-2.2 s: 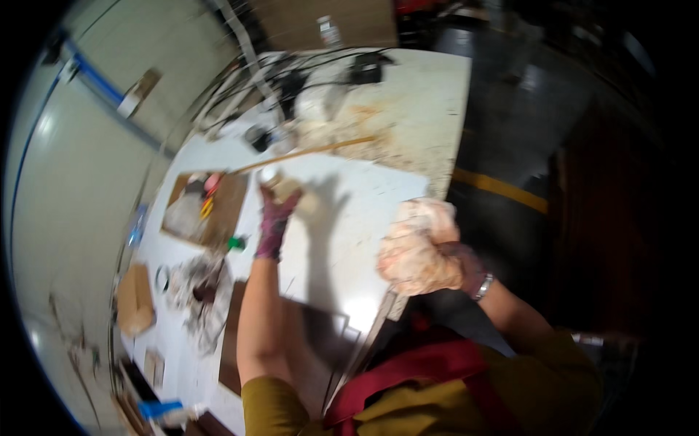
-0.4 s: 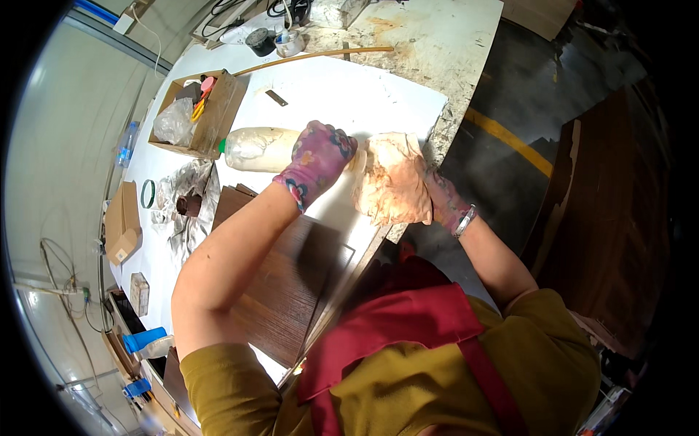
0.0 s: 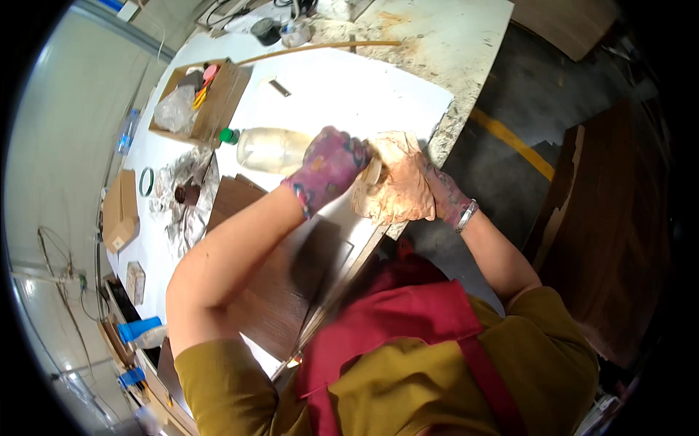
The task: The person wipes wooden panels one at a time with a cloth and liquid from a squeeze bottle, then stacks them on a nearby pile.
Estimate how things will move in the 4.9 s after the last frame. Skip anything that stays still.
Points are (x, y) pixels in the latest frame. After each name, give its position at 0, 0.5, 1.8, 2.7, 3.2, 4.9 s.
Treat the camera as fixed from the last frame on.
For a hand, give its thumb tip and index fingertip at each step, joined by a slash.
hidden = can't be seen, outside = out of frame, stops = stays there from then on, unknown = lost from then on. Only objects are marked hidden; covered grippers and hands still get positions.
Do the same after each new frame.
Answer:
stained cream cloth: (395, 180) (410, 192) (285, 325) (279, 341) (264, 357) (270, 328)
translucent squeeze bottle with white cap: (282, 152) (301, 107) stops
left hand: (356, 161)/(362, 151) (310, 70)/(299, 57) (231, 281)/(220, 267) (233, 280)/(222, 266) (213, 290)/(207, 278) (219, 298)/(206, 292)
right hand: (421, 152)/(403, 155) (447, 167)/(418, 168) (286, 331)/(281, 325) (284, 358)/(283, 353) (273, 366)/(263, 359) (259, 305)/(257, 311)

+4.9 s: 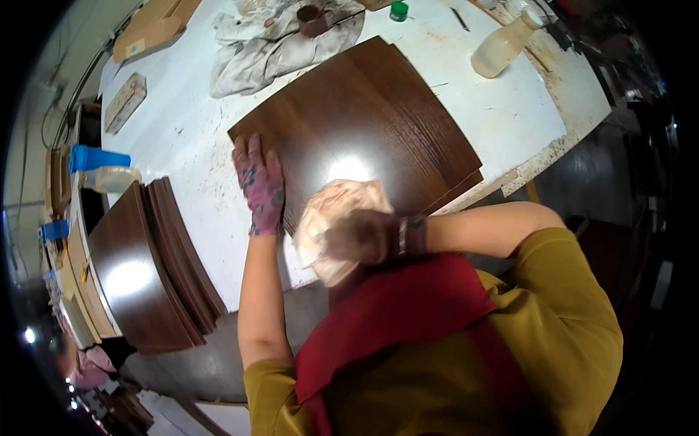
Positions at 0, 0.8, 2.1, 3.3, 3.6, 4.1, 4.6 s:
stained cream cloth: (336, 223) (356, 139) (302, 132) (455, 102) (280, 211) (551, 200) (536, 105)
dark brown wooden panel: (352, 147) (352, 147) (352, 147) (336, 119) (387, 123) (438, 228) (359, 155)
left hand: (268, 155)/(253, 137) (272, 139)/(260, 118) (257, 108)/(253, 113) (191, 67)/(165, 87) (182, 120)/(166, 120) (326, 328)/(335, 317) (372, 250)/(364, 246)
right hand: (342, 188)/(331, 194) (347, 158)/(345, 156) (300, 133)/(300, 122) (458, 136)/(460, 105) (270, 238)/(259, 221) (548, 190)/(537, 169) (541, 96)/(540, 79)

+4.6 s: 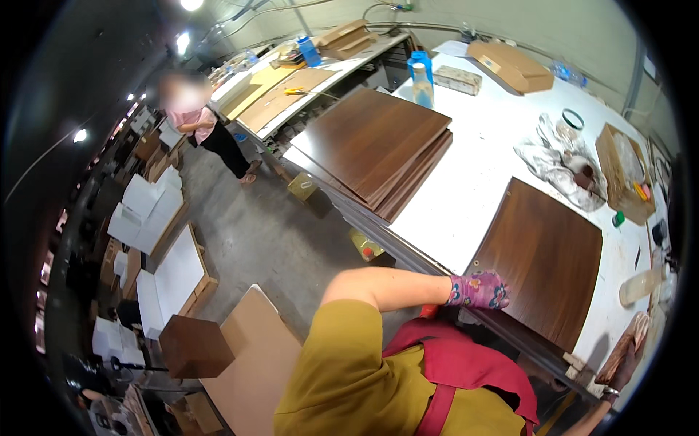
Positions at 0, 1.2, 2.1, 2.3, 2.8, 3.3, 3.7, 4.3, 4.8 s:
stained cream cloth: (623, 351) (602, 312) (600, 316) (597, 317) (531, 230) (543, 197) (521, 200) (605, 246) (585, 241)
left hand: (496, 307)/(496, 300) (503, 257)/(503, 229) (497, 249)/(502, 230) (490, 239)/(495, 221) (517, 290)/(519, 284) (523, 273)/(532, 263) (520, 272)/(535, 262) (509, 273)/(529, 262) (513, 273)/(533, 263)
right hand: (631, 345)/(639, 336) (603, 303)/(599, 292) (604, 315)/(596, 313) (607, 313)/(608, 306) (536, 251)/(532, 231) (534, 207)/(532, 186) (514, 199)/(514, 190) (593, 234)/(595, 226) (575, 229)/(575, 233)

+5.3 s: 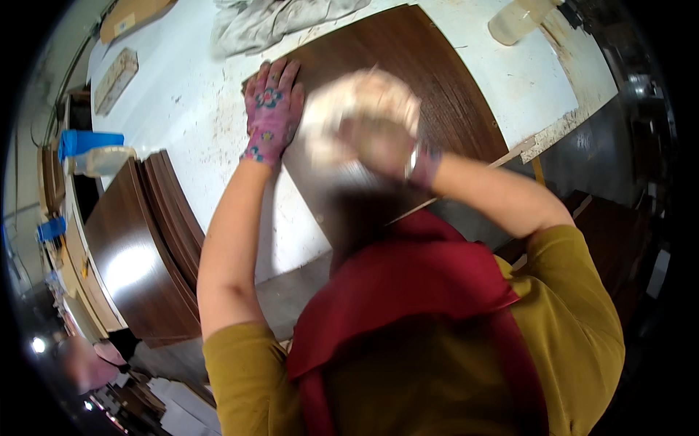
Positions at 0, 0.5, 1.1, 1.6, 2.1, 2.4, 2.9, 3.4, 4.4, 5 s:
stained cream cloth: (358, 118) (362, 191) (539, 95) (476, 74) (406, 53) (270, 209) (227, 202) (237, 191) (246, 175) (242, 190)
dark brown wooden panel: (133, 253) (133, 253) (133, 253) (133, 253) (133, 253) (152, 228) (152, 218) (156, 219) (170, 214) (166, 230)
left hand: (298, 86)/(294, 61) (297, 85)/(294, 60) (291, 87)/(283, 61) (309, 141)/(280, 127) (146, 267)/(124, 263) (125, 306)/(115, 310) (131, 298)/(121, 301) (140, 299)/(128, 304) (147, 298)/(136, 302) (157, 336)/(165, 334)
right hand: (352, 141)/(347, 132) (369, 198)/(359, 184) (538, 105)/(539, 92) (477, 73)/(467, 50) (413, 36)/(397, 22) (251, 194)/(246, 185) (207, 186)/(204, 184) (199, 171)/(193, 185) (208, 168)/(206, 163) (199, 186)/(199, 180)

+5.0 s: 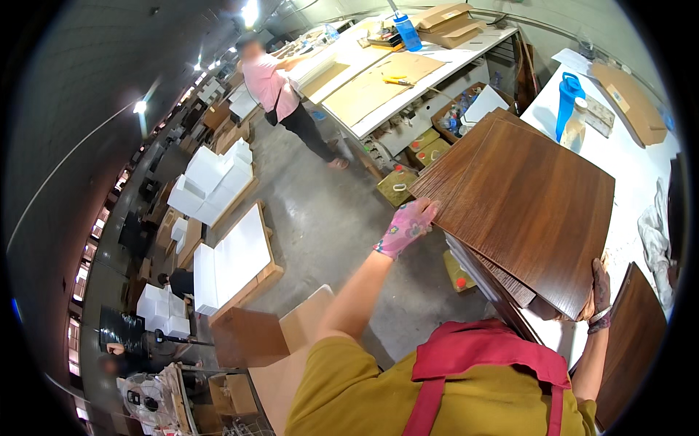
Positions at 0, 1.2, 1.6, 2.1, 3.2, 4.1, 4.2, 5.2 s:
stained cream cloth: (594, 294) hidden hidden hidden (633, 356) (639, 346) hidden (600, 311)
dark brown wooden panel: (530, 213) (595, 278) (621, 332) (633, 366) (617, 345) (629, 339) stops
left hand: (437, 206)/(432, 214) (510, 286)/(522, 285) (571, 351)/(577, 350) (591, 374)/(588, 361) (564, 337)/(566, 316) (588, 334)/(584, 311) (583, 334)/(582, 314) (580, 343)/(577, 333)

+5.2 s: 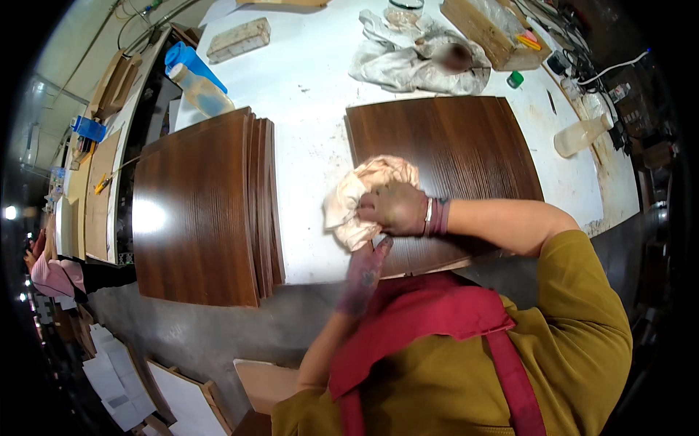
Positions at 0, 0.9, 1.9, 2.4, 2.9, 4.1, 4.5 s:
stained cream cloth: (367, 198) (421, 140) (573, 180) (524, 180) (533, 221) (518, 233) (552, 243)
left hand: (385, 237)/(377, 228) (380, 248)/(381, 238) (365, 171)/(354, 164) (491, 174)/(494, 148) unknown
right hand: (367, 190)/(359, 184) (408, 153)/(402, 148) (577, 171)/(573, 163) (516, 195)/(516, 182) (523, 238)/(525, 224) (499, 234)/(500, 238) (560, 235)/(555, 238)

